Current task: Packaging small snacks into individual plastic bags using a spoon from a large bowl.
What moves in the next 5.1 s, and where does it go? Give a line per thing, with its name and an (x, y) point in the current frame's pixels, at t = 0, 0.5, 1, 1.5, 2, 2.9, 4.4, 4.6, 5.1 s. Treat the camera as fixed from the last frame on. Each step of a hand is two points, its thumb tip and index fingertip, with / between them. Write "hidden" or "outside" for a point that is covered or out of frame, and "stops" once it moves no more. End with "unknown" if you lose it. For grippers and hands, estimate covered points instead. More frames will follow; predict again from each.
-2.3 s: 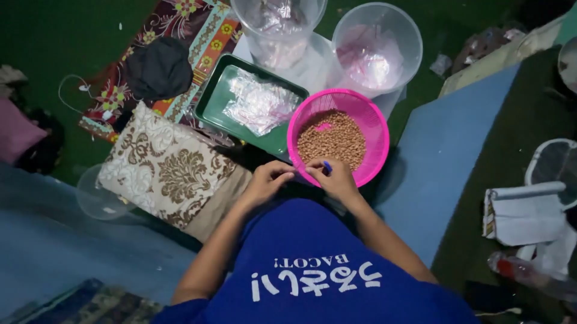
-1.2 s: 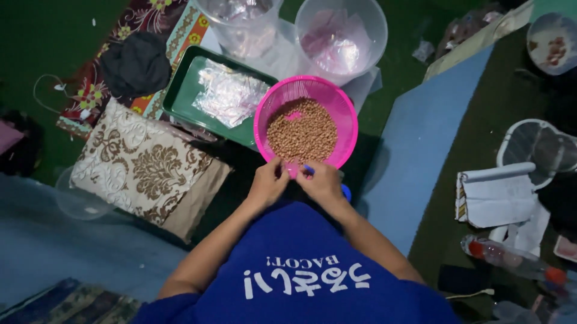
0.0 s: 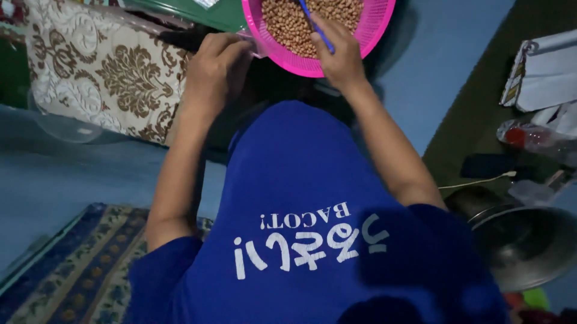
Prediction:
blue plastic spoon: (309, 16) (362, 16) (363, 19) (365, 33) (343, 60) (343, 76) outside outside (315, 62)
small clear plastic bag: (252, 45) (263, 49) (272, 13) outside (310, 57) (298, 74) outside hidden hidden
left hand: (248, 54)/(251, 46) (266, 56)/(265, 45) (267, 24)/(265, 8) (279, 12)/outside (300, 67)/(307, 47) (298, 75)/(293, 76) (279, 101)/(279, 87) (270, 105)/(272, 92) (200, 21)/(197, 14)
right hand: (314, 36)/(313, 16) (358, 17)/(345, 15) (375, 44)/(373, 14) (384, 85)/(374, 58) (324, 68)/(326, 60) (307, 75)/(311, 75) outside outside (273, 61)/(277, 54)

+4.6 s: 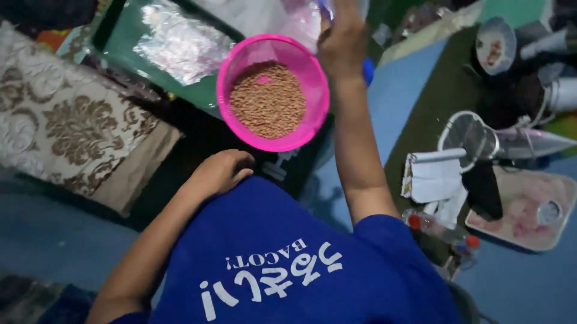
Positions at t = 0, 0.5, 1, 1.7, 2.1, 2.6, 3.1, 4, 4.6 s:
blue plastic spoon: (350, 43) (286, 147) (276, 162) (274, 123) (283, 133) (295, 141) (281, 148) (359, 114) (323, 101)
small clear plastic bag: hidden hidden hidden (249, 125) (260, 139) (268, 139) (267, 144) (248, 108) (266, 118)
left hand: (247, 174)/(249, 163) (195, 101)/(193, 95) (187, 59)/(188, 50) (240, 128)/(243, 121) (250, 141)/(253, 137) (265, 153)/(264, 149) (265, 145)/(261, 144) (244, 116)/(243, 111) (262, 128)/(264, 122)
right hand: (323, 14)/outside (252, 140)/(256, 136) (259, 163)/(265, 162) (249, 126)/(253, 99) (260, 134)/(266, 127) (268, 147)/(272, 143) (269, 146)/(274, 147) (353, 108)/(341, 104) (323, 107)/(321, 96)

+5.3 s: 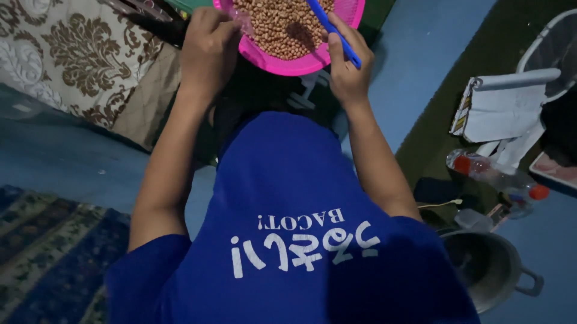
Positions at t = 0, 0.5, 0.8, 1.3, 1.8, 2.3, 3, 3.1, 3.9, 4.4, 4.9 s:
blue plastic spoon: (323, 18) (310, 15) (310, 16) (312, 11) (313, 7) (275, 20) (284, 59) (279, 67) (315, 49) outside (282, 81)
small clear plastic bag: (240, 22) (222, 2) (219, 1) (223, 2) outside outside (250, 52) (246, 51) (277, 48) outside hidden
left hand: (237, 30)/(241, 21) (217, 4)/outside (212, 4)/outside (217, 5)/outside (222, 5)/outside outside (245, 59)/(247, 42) (243, 61)/(238, 50) (260, 69)/(254, 41) (202, 59)/(199, 41) outside
right hand: (330, 37)/(332, 17) (316, 38)/(320, 18) (314, 38)/(320, 18) (318, 37)/(322, 18) (323, 31)/(324, 12) (285, 56)/(283, 37) (259, 59)/(263, 53) (255, 62)/(258, 56) (291, 42)/(291, 46) outside (231, 75)/(243, 61)

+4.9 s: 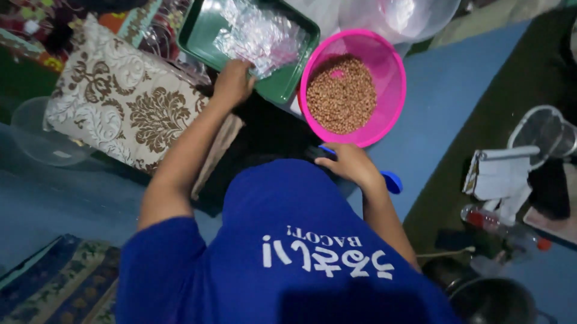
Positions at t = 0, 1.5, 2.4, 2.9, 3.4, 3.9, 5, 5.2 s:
blue plastic spoon: (361, 167) (355, 147) (356, 162) (368, 156) (423, 125) (369, 95) (389, 104) (396, 108)
small clear plastic bag: hidden (324, 151) (324, 156) (337, 153) (336, 126) (330, 105) (332, 96) (338, 94)
left hand: (253, 80)/(251, 68) (316, 147)/(315, 142) (325, 163)/(324, 158) (332, 162)/(339, 157) (326, 132)/(334, 126) (324, 113)/(329, 106) (328, 101)/(330, 98) (330, 97)/(341, 88)
right hand: (319, 162)/(324, 149) (327, 151)/(328, 143) (331, 162)/(331, 155) (342, 150)/(347, 153) (439, 113)/(424, 103) (373, 109)/(374, 98) (399, 112)/(395, 101) (408, 118)/(404, 107)

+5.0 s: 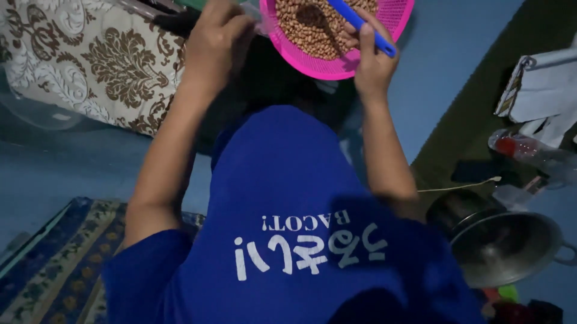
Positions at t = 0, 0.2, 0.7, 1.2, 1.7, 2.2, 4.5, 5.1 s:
blue plastic spoon: (352, 16) (355, 23) (318, 37) (351, 70) (355, 81) (368, 85) hidden (312, 60)
small clear plastic bag: (256, 18) (265, 13) (274, 3) (318, 62) (314, 70) (316, 72) hidden hidden
left hand: (252, 27)/(253, 21) (257, 19)/(266, 3) (262, 9)/outside (306, 64)/(304, 66) (310, 73)/(316, 57) (311, 76)/(312, 75) unknown
right hand: (365, 28)/(362, 11) (371, 38)/(368, 19) (327, 72)/(331, 52) (322, 71)/(330, 47) (322, 75)/(323, 69) (329, 76)/(332, 81) (263, 99)/(270, 91) (278, 66)/(285, 52)

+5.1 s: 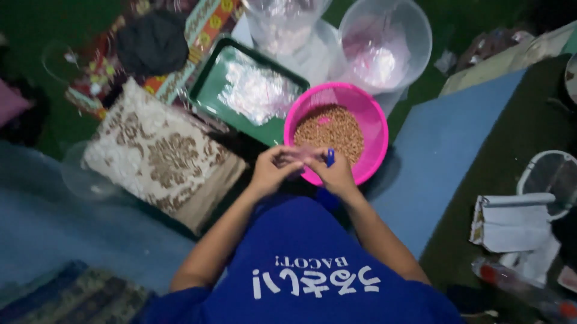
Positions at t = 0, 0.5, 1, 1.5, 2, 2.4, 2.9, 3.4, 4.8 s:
blue plastic spoon: (330, 164) (342, 183) (343, 180) (342, 197) (345, 198) (341, 200) (371, 157) (334, 132) (364, 129)
small clear plastic bag: (303, 157) (315, 187) (317, 188) (309, 182) (309, 191) (308, 198) (259, 175) (270, 165) (302, 123)
left hand: (305, 169)/(298, 152) (309, 181)/(309, 178) (310, 191)/(311, 188) (313, 199)/(310, 195) (302, 203)/(304, 201) (300, 205)/(309, 199) (252, 177)/(258, 171) (266, 167)/(270, 159) (298, 126)/(300, 123)
right hand: (305, 165)/(311, 157) (318, 182)/(320, 177) (320, 184)/(332, 179) (316, 194)/(319, 189) (316, 197)/(317, 194) (319, 202)/(320, 197) (385, 156)/(377, 158) (341, 148)/(340, 136) (377, 149)/(375, 137)

